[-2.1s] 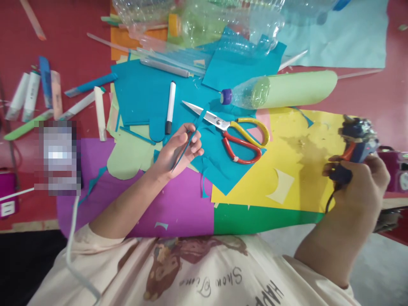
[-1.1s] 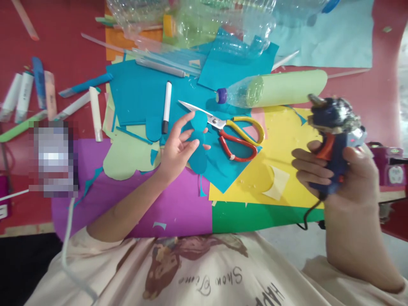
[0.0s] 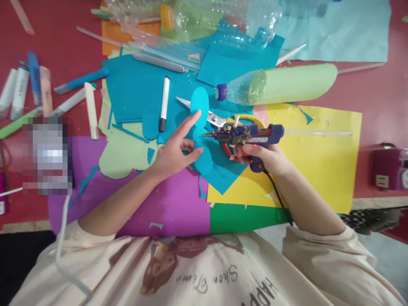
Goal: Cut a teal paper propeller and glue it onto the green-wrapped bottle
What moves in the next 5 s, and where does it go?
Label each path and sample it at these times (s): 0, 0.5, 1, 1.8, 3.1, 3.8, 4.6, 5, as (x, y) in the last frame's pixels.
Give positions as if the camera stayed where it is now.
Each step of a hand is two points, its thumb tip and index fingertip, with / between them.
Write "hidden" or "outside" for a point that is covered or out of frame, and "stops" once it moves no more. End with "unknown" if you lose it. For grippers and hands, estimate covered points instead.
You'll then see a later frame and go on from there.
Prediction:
right hand: (237, 148)/(240, 158) (237, 149)/(239, 158) (236, 151)/(240, 159) (233, 151)/(239, 156) (235, 150)/(237, 156) (230, 154)/(235, 156) (232, 150)/(236, 154) (232, 151)/(235, 155)

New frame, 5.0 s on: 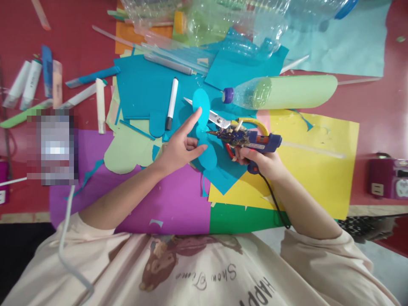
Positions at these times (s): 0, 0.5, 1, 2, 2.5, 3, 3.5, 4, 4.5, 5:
dark blue hot glue gun: (250, 140) (247, 142) (247, 144) (247, 144) (273, 133) (348, 162) (330, 157) stops
green-wrapped plastic bottle: (282, 92) (282, 92) (282, 92) (282, 92) (282, 92) (282, 92) (282, 92) (282, 93) (269, 165) (270, 171)
left hand: (211, 147)/(204, 108) (209, 147)/(206, 109) (210, 151)/(212, 113) (211, 148)/(207, 110) unknown
right hand: (236, 152)/(238, 156) (235, 154)/(242, 159) (234, 154)/(239, 159) (234, 155)/(238, 158) (255, 137)/(252, 147) (353, 144)/(321, 162) (347, 153)/(347, 165) (250, 109)/(250, 79) (237, 165)/(245, 136) (240, 172)/(244, 142)

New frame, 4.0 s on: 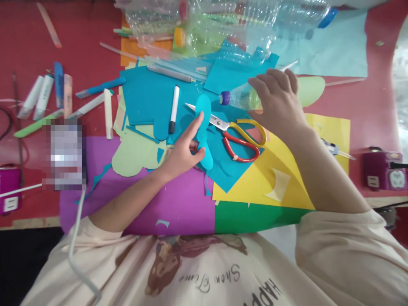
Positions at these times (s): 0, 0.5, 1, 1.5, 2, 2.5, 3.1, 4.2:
teal paper propeller: (203, 133) (203, 134) (204, 136) (208, 148) (207, 148) (204, 151) (206, 142) (207, 140)
green-wrapped plastic bottle: (275, 95) (268, 160) (269, 166) (274, 167) (271, 166) (265, 166) (258, 161) (259, 161)
left hand: (205, 149)/(206, 113) (210, 148)/(204, 113) (208, 150)/(206, 115) (203, 162)/(217, 127) (204, 164)/(218, 128) (210, 164)/(221, 127) (202, 159)/(212, 132) (197, 154)/(206, 141)
right hand: (247, 111)/(246, 84) (238, 164)/(245, 136) (241, 170)/(243, 141) (240, 167)/(237, 146) (236, 169)/(233, 148) (233, 167)/(230, 146) (229, 166)/(231, 145) (230, 166)/(231, 142)

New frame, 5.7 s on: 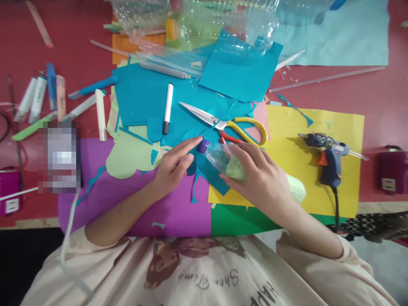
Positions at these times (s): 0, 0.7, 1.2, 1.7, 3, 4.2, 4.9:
teal paper propeller: hidden (201, 143) (203, 139) (204, 136) (198, 147) (194, 174) (203, 165)
green-wrapped plastic bottle: (252, 170) (255, 166) (256, 164) (257, 164) (252, 171) (239, 108) (187, 99)
right hand: (224, 169)/(227, 148) (225, 168)/(227, 144) (228, 164)/(232, 138) (227, 163)/(232, 138) (222, 169)/(225, 147) (217, 145)/(194, 145) (222, 141)/(220, 125)

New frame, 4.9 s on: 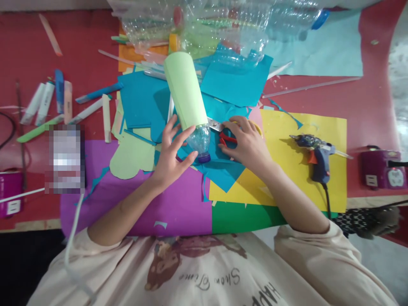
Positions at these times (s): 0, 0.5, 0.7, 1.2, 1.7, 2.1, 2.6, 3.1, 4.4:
teal paper propeller: (204, 164) (205, 163) (205, 163) (196, 165) (197, 170) (200, 168) (204, 167) (214, 166) (214, 166)
green-wrapped plastic bottle: (189, 104) (188, 108) (188, 106) (200, 106) (203, 104) (195, 109) (198, 110) (206, 109) (206, 109)
scissors with red and yellow handles: (224, 128) (242, 109) (239, 109) (241, 108) (241, 108) (241, 108) (239, 107) (247, 103) (247, 103)
small rounded teal paper piece: (158, 132) (158, 132) (158, 132) (158, 132) (158, 132) (158, 132) (158, 132) (158, 132) (144, 121)
left hand: (197, 154)/(195, 129) (193, 150)/(193, 127) (192, 147)/(190, 125) (181, 137)/(193, 127) (193, 144)/(194, 126) (198, 158)/(194, 123) (200, 160)/(197, 125) (199, 153)/(198, 122) (147, 117)/(142, 119)
right hand: (221, 142)/(219, 128) (236, 120)/(234, 109) (221, 120)/(214, 112) (216, 138)/(202, 123) (207, 150)/(195, 134) (211, 144)/(199, 126) (231, 126)/(232, 107) (228, 121)/(223, 110) (202, 178)/(208, 178)

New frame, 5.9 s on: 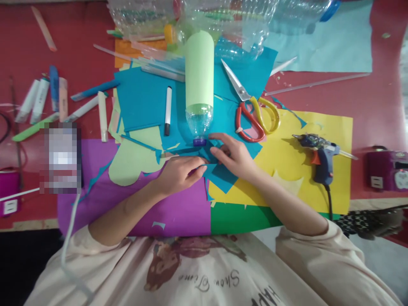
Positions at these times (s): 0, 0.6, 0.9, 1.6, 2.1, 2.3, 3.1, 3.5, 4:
teal paper propeller: (196, 149) (151, 136) stops
green-wrapped plastic bottle: (200, 85) (197, 101) stops
small rounded teal paper piece: (203, 156) (188, 145) (204, 150) (217, 137) (213, 143) (209, 148) (207, 153) (207, 155) (204, 150)
left hand: (204, 165)/(205, 169) (184, 141)/(182, 150) (207, 143)/(189, 156) (201, 147)/(203, 143) (201, 145)/(205, 134) (201, 146)/(205, 134) (205, 148)/(207, 142) (206, 147)/(207, 143) (211, 151)/(203, 153)
right hand: (210, 149)/(205, 141) (207, 151)/(206, 145) (203, 159)/(205, 139) (217, 141)/(220, 124) (212, 145)/(215, 129) (210, 150)/(211, 137) (212, 150)/(212, 142) (208, 152)/(214, 153) (206, 158)/(213, 160)

